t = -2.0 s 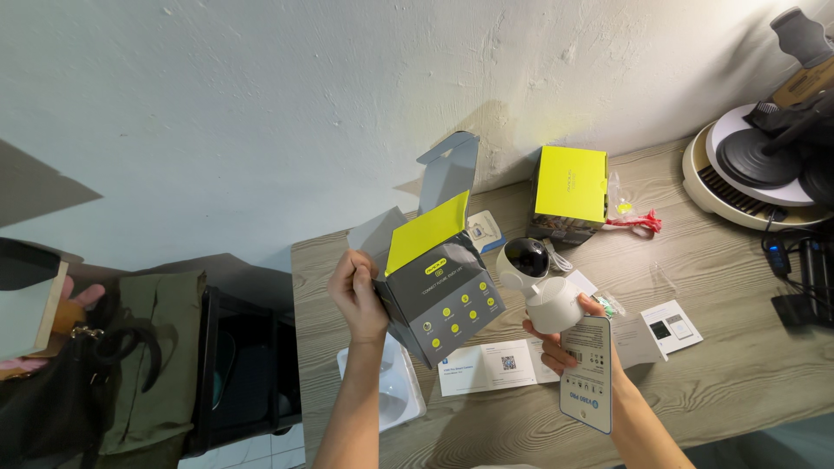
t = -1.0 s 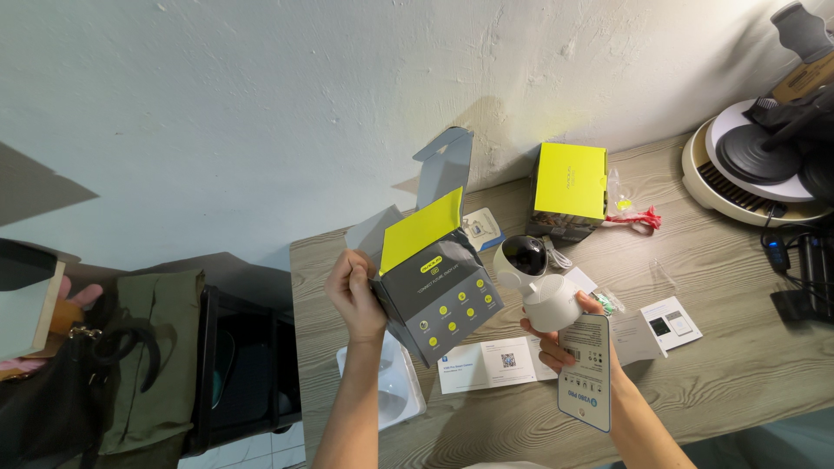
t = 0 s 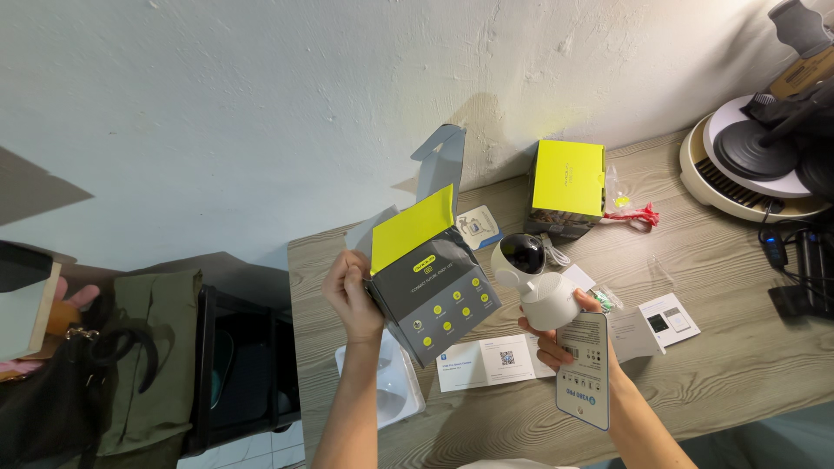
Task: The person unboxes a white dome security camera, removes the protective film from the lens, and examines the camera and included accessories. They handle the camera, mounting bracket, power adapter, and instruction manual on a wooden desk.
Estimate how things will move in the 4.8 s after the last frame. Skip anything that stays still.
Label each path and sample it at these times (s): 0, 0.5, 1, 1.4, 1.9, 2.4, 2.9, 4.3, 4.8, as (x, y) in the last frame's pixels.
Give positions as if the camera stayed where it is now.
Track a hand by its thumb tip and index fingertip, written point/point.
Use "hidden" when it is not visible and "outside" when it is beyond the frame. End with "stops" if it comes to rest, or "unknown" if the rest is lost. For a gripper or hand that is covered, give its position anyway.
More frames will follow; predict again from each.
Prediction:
open gray and lime camera box: (426, 281) (425, 281) (427, 278) (429, 286) (403, 290) (397, 277) (418, 273) (385, 267) (385, 267)
white dome security camera: (534, 281) (534, 281) (534, 281) (536, 282) (539, 281) (538, 281) (526, 279) (501, 281) (492, 287)
blue and white micro SD card package: (582, 369) (582, 368) (582, 369) (583, 370) (586, 369) (584, 368) (581, 358) (575, 324) (543, 328)
left hand: (356, 265)/(360, 283) (355, 265)/(361, 281) (358, 250)/(364, 272) (410, 245)/(393, 267) (387, 243)/(372, 257) (389, 230)/(376, 236) (427, 271)/(413, 275) (504, 297)/(495, 247) (490, 300)/(495, 258)
right hand: (583, 291)/(526, 310) (581, 289)/(525, 311) (581, 291)/(526, 311) (584, 290)/(526, 310) (587, 291)/(528, 312) (585, 292)/(529, 312) (571, 292)/(507, 309) (567, 262)/(551, 283) (557, 288)/(555, 287)

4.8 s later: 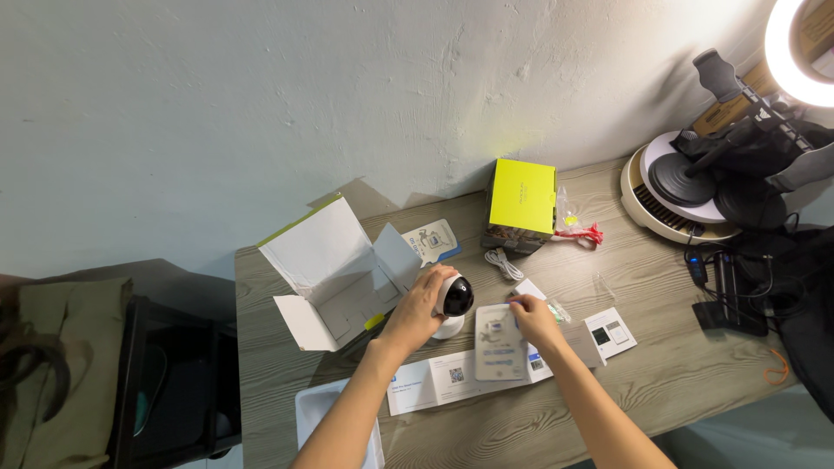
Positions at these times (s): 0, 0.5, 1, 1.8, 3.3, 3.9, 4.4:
blue and white micro SD card package: (499, 343) (483, 326) stops
left hand: (449, 316)/(454, 274) (424, 307)/(450, 277) (417, 325)/(428, 281) (464, 390)/(452, 364) (459, 363)/(457, 356) (460, 362)/(457, 354) (456, 355)/(451, 348)
right hand: (511, 302)/(510, 301) (515, 301)/(511, 285) (517, 356)/(517, 324) (518, 365)/(520, 359) (513, 346)/(514, 339) (509, 345)/(508, 339) (500, 348)/(494, 345)

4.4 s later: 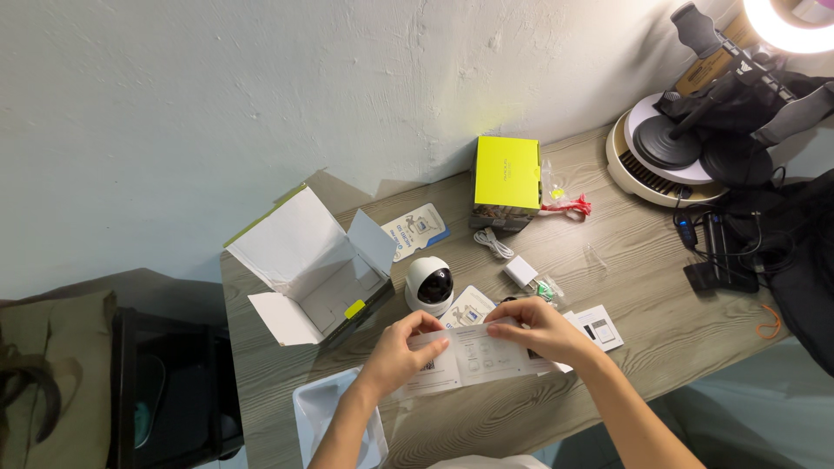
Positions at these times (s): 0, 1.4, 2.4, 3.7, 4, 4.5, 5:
left hand: (446, 343)/(441, 336) (420, 293)/(420, 270) (450, 314)/(423, 261) (401, 257)/(428, 267) (406, 257)/(427, 269) (398, 245)/(422, 256) (395, 244)/(416, 271)
right hand: (490, 332)/(485, 329) (494, 326)/(488, 326) (499, 330)/(493, 330) (493, 327)/(487, 326) (489, 330)/(480, 323) (479, 338)/(461, 300) (481, 342)/(460, 320)

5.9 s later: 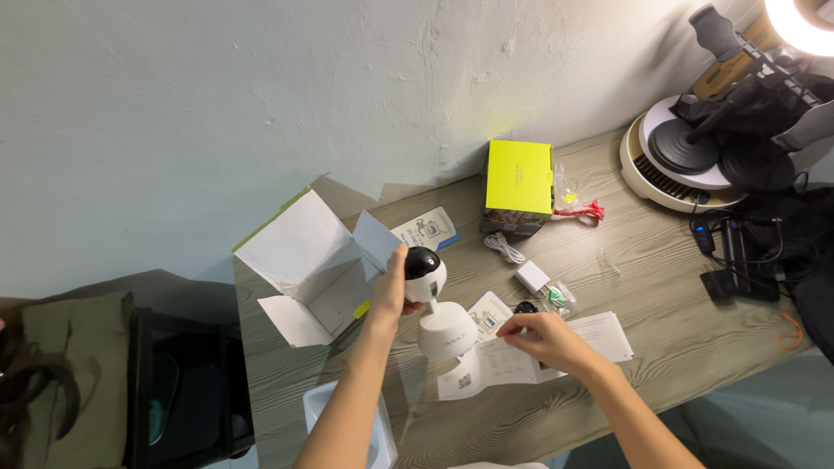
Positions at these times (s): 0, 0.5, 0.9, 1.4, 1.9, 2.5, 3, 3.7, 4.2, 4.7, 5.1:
white dome security camera: (435, 302) (437, 300) (449, 289) (443, 274) (444, 263) (457, 246) stops
blue and white micro SD card package: (487, 318) (487, 318) (494, 305) (484, 309) (509, 288) (510, 285) (515, 282) (505, 266) (532, 238) (546, 249) hidden
left hand: (401, 247)/(421, 279) (401, 244)/(418, 276) (421, 239)/(438, 265) (431, 241)/(432, 254) (431, 251)/(410, 238) (467, 287)/(473, 287) (470, 281)/(476, 281) (466, 278)/(472, 278) (467, 274)/(478, 272) (470, 280)/(479, 281) (477, 284)/(481, 287)
right hand: (508, 339)/(502, 335) (499, 315)/(506, 300) (485, 319)/(503, 293) (489, 312)/(511, 281) (507, 293)/(529, 261) (514, 282)/(500, 283) (515, 281)/(497, 283) (511, 268)/(497, 260) (482, 271)/(490, 245) (495, 271)/(479, 254) (499, 272)/(497, 243)

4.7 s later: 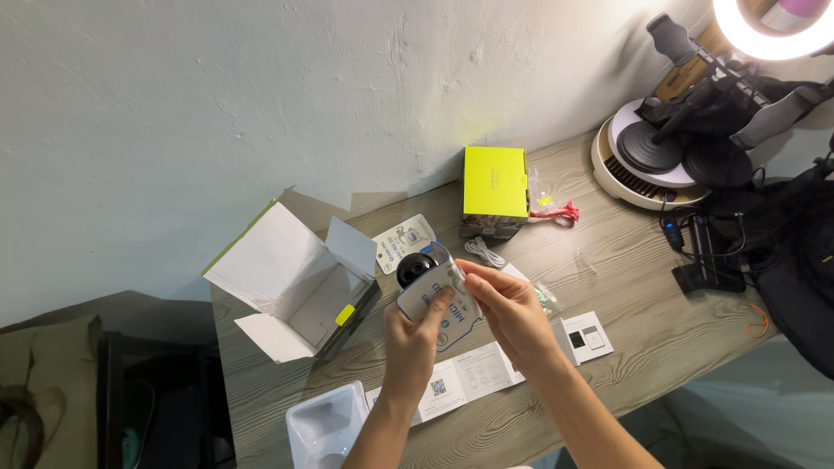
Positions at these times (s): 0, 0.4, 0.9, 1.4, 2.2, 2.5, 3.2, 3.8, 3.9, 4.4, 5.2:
blue and white micro SD card package: (442, 298) (456, 283) (446, 294) (450, 284) (480, 291) (445, 253) (448, 279) (448, 303) (446, 305) (443, 311) (449, 319)
left hand: (447, 294)/(457, 294) (454, 297)/(459, 300) (440, 295)/(443, 296) (438, 281)/(387, 251) (470, 298)/(463, 283) (444, 291)/(438, 265) (431, 306)/(442, 284) (429, 299)/(450, 307) (431, 300)/(445, 304) (431, 295)/(431, 287) (466, 323)/(449, 317)
right hand: (473, 282)/(456, 266) (476, 284)/(472, 255) (476, 282)/(465, 267) (486, 287)/(476, 282) (494, 290)/(483, 284) (462, 311)/(450, 284) (470, 293)/(482, 255) (482, 294)/(470, 286) (480, 290)/(466, 293) (478, 296)/(463, 300) (460, 328)/(460, 313)

